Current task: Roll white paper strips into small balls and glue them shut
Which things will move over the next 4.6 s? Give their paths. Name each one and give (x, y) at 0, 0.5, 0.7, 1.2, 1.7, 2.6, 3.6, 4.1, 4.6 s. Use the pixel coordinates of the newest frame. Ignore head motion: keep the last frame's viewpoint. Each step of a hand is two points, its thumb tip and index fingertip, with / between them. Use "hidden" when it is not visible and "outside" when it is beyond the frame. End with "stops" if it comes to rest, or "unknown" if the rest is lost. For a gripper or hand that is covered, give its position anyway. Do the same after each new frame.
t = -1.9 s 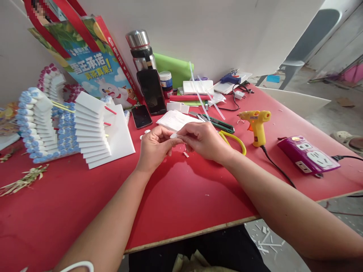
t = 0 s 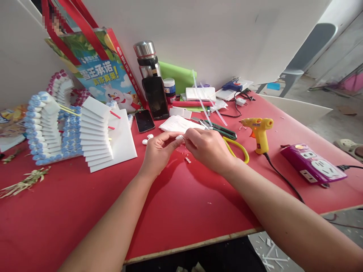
right hand: (189, 139)/(190, 145) (187, 133)/(185, 138) (184, 134)/(186, 140) (183, 142)/(187, 142) (186, 140)/(187, 142) (184, 137)/(187, 140) (186, 138)/(186, 141) stops

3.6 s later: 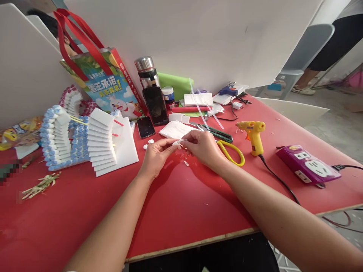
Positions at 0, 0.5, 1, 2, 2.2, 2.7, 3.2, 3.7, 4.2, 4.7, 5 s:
left hand: (180, 144)/(181, 140) (182, 145)/(181, 141) (181, 144)/(181, 142) (178, 146)/(176, 140) (178, 146)/(178, 141) (179, 146)/(180, 141) (182, 148)/(179, 143) (183, 148)/(176, 147) (183, 146)/(181, 144) (180, 144)/(181, 143) (180, 146)/(185, 140)
right hand: (184, 143)/(184, 146) (183, 144)/(182, 146) (180, 145)/(182, 147) (179, 137)/(180, 143) (177, 143)/(179, 145) (180, 145)/(182, 147) (182, 143)/(181, 147) (182, 145)/(176, 150) (181, 145)/(180, 147) stops

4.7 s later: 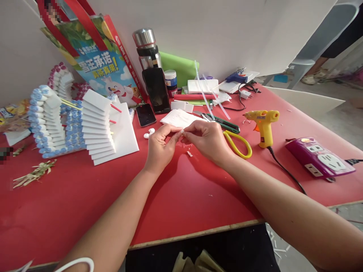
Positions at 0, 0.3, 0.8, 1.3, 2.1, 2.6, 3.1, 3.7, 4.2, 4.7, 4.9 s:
white paper strip rolled into a ball: (181, 133) (182, 132) (181, 129) (181, 132) (178, 131) (175, 129) (167, 126) (164, 124) (169, 125) stops
yellow hot glue gun: (265, 122) (265, 122) (265, 122) (265, 122) (265, 122) (263, 121) (278, 113) (206, 123) (201, 130) (200, 131) (202, 129)
left hand: (184, 133)/(185, 132) (183, 135)/(189, 129) (183, 130)/(186, 128) (178, 130)/(182, 132) (177, 131)/(181, 130) (173, 129)/(176, 128) (170, 125)/(171, 124) (166, 124)/(166, 121) (170, 126)/(171, 124) stops
right hand: (184, 134)/(185, 137) (183, 132)/(185, 135) (184, 131)/(186, 132) (191, 123)/(194, 127) (248, 97)/(250, 108) (262, 135)/(272, 125) (260, 122)/(256, 122) (194, 125)/(198, 143) (190, 134)/(202, 149) stops

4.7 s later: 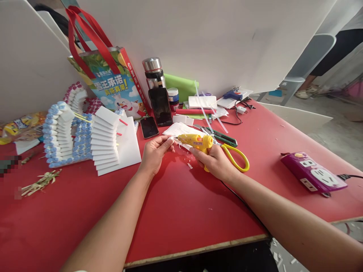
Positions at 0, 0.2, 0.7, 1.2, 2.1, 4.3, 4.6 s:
white paper strip rolled into a ball: (172, 139) (172, 139) (174, 139) (174, 139) (173, 138) (190, 153) (191, 153)
yellow hot glue gun: (200, 144) (203, 143) (200, 145) (201, 143) (204, 143) (258, 137) (261, 138)
left hand: (173, 139)/(174, 138) (173, 140)/(173, 138) (175, 140)/(175, 139) (175, 140)/(175, 140) (173, 139)/(174, 139) (194, 153)/(195, 152) (196, 156)/(196, 153)
right hand: (191, 149)/(203, 162) (192, 147)/(205, 161) (191, 149)/(203, 161) (192, 148)/(205, 160) (194, 147)/(206, 160) (245, 138)/(251, 147) (247, 142)/(258, 151)

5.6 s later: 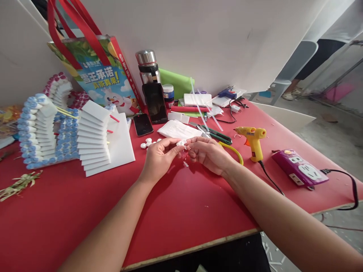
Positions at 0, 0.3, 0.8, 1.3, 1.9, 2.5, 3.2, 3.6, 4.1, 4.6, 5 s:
left hand: (184, 146)/(184, 143) (186, 147)/(187, 143) (187, 147)/(186, 143) (187, 144)/(188, 142) (187, 144)/(187, 145) (189, 147)/(184, 145) (188, 147)/(184, 143) (187, 148)/(183, 146) (185, 148)/(182, 147) stops
right hand: (190, 147)/(188, 145) (191, 145)/(190, 144) (189, 146)/(191, 146) (190, 144)/(193, 145) (192, 148)/(189, 150) (193, 152)/(186, 150) stops

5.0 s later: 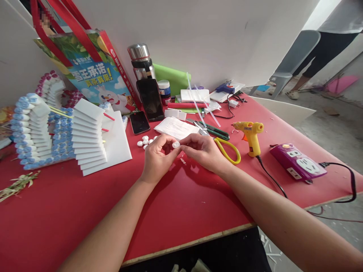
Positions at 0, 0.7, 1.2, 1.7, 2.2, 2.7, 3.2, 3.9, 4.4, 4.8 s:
white paper strip rolled into a ball: (176, 144) (175, 145) (178, 147) (180, 146) (179, 147) (180, 149) (186, 144) (185, 139) (182, 143) (176, 140)
left hand: (181, 145)/(177, 147) (184, 146)/(173, 148) (186, 148)/(176, 149) (190, 150)/(180, 145) (190, 150)/(181, 147) (192, 153)/(177, 151) (173, 135)/(177, 145) (172, 135)/(170, 147) (182, 144)/(181, 138) (178, 144)/(177, 136)
right hand: (182, 149)/(179, 148) (184, 138)/(186, 145) (183, 138)/(180, 143) (184, 141)/(183, 149) (184, 142)/(186, 152) (182, 139)/(186, 156) (184, 133)/(187, 152) (184, 140)/(185, 141) (181, 148)/(181, 140) (219, 147)/(222, 146)

